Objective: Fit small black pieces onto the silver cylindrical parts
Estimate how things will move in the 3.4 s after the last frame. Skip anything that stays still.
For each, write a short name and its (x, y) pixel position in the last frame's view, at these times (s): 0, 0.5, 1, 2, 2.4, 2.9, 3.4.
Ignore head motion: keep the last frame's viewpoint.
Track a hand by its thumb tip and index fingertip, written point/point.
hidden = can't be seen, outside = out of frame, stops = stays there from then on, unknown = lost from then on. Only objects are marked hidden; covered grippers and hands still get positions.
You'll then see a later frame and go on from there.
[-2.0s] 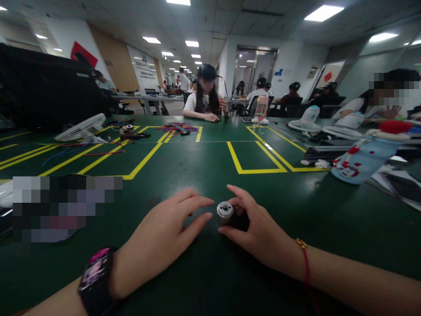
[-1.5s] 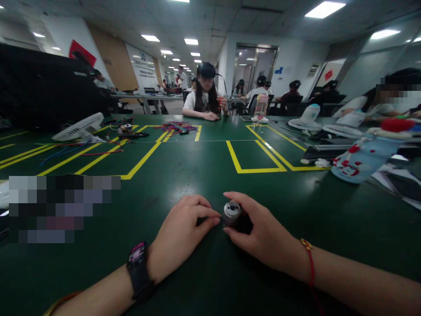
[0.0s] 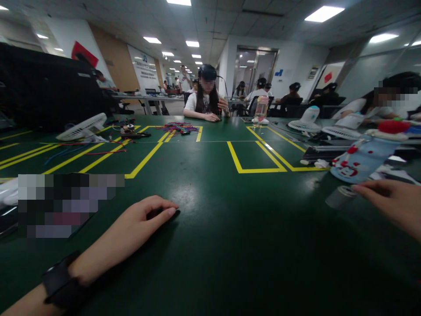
silver cylindrical motor: (340, 197) (340, 197) (295, 192) (229, 214) (319, 189) (339, 196) (339, 196)
left hand: (176, 210)/(180, 209) (177, 211)/(180, 210) (177, 212)/(180, 211) (218, 214)/(223, 216) (179, 210)/(183, 203) stops
right hand: (353, 191)/(363, 191) (345, 187)/(351, 190) (299, 192)/(294, 175) (228, 230)/(224, 201) (309, 195)/(318, 180) (245, 218)/(238, 203) (344, 180)/(348, 183)

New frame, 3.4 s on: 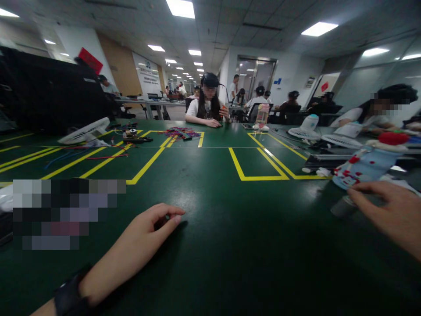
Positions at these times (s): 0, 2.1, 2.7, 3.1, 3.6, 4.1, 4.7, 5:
silver cylindrical motor: (343, 207) hidden (233, 221) (232, 220) (290, 197) (353, 204) stops
small black ring piece: hidden hidden (233, 213) (228, 201) (221, 225) (221, 225) hidden hidden
left hand: (182, 217)/(185, 213) (184, 218)/(185, 215) (200, 221)/(204, 211) (228, 205)/(230, 206) (194, 212)/(198, 201) (177, 207)/(179, 203) (177, 211)/(179, 203) (177, 211)/(179, 204)

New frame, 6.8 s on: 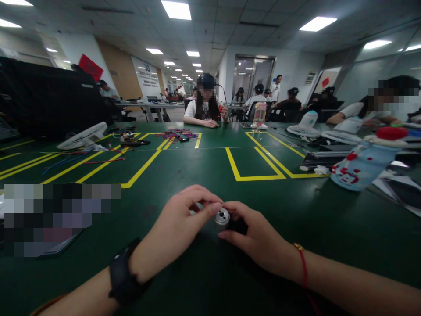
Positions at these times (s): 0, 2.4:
left hand: (218, 205)/(221, 207) (174, 216)/(177, 213)

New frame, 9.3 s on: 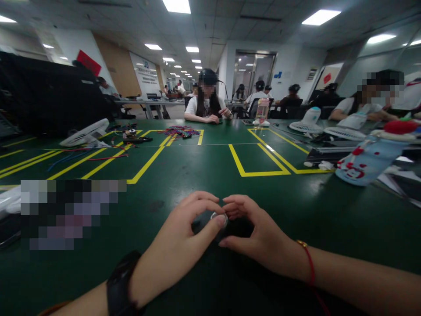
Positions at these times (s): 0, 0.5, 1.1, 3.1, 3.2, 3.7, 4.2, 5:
silver cylindrical motor: (220, 224) (231, 225) (273, 204) hidden (366, 204) (231, 215) (234, 216) (352, 196)
small black ring piece: hidden (215, 206) (219, 230) hidden hidden (232, 207) (223, 200) (222, 223)
left hand: (222, 218)/(228, 213) (215, 206)/(218, 208) (187, 208)/(194, 197) (177, 212)/(180, 208) (177, 212)/(180, 208) (186, 206)/(188, 203) (224, 203)/(227, 202) (175, 202)/(178, 196)
right hand: (225, 247)/(224, 202) (234, 240)/(225, 210) (268, 214)/(268, 190) unknown

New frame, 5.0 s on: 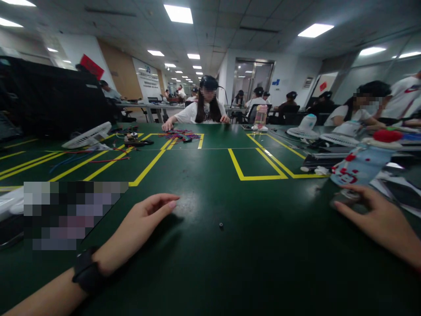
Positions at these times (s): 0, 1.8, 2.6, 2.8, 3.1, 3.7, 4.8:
silver cylindrical motor: (345, 199) (354, 206) (228, 217) (228, 218) (229, 220) (253, 210) (351, 208)
small black ring piece: (221, 225) hidden (228, 209) (227, 204) (230, 204) (217, 224) hidden
left hand: (176, 204)/(179, 199) (181, 205)/(182, 203) (217, 208)/(221, 204) (228, 202)/(231, 207) (226, 203)/(230, 205) (202, 208)/(205, 199) (184, 206)/(187, 203)
right hand: (336, 205)/(340, 190) (362, 201)/(366, 193) (227, 234)/(229, 197) (227, 232)/(225, 206) (230, 232)/(226, 208) (248, 217)/(245, 193) (276, 199)/(272, 197)

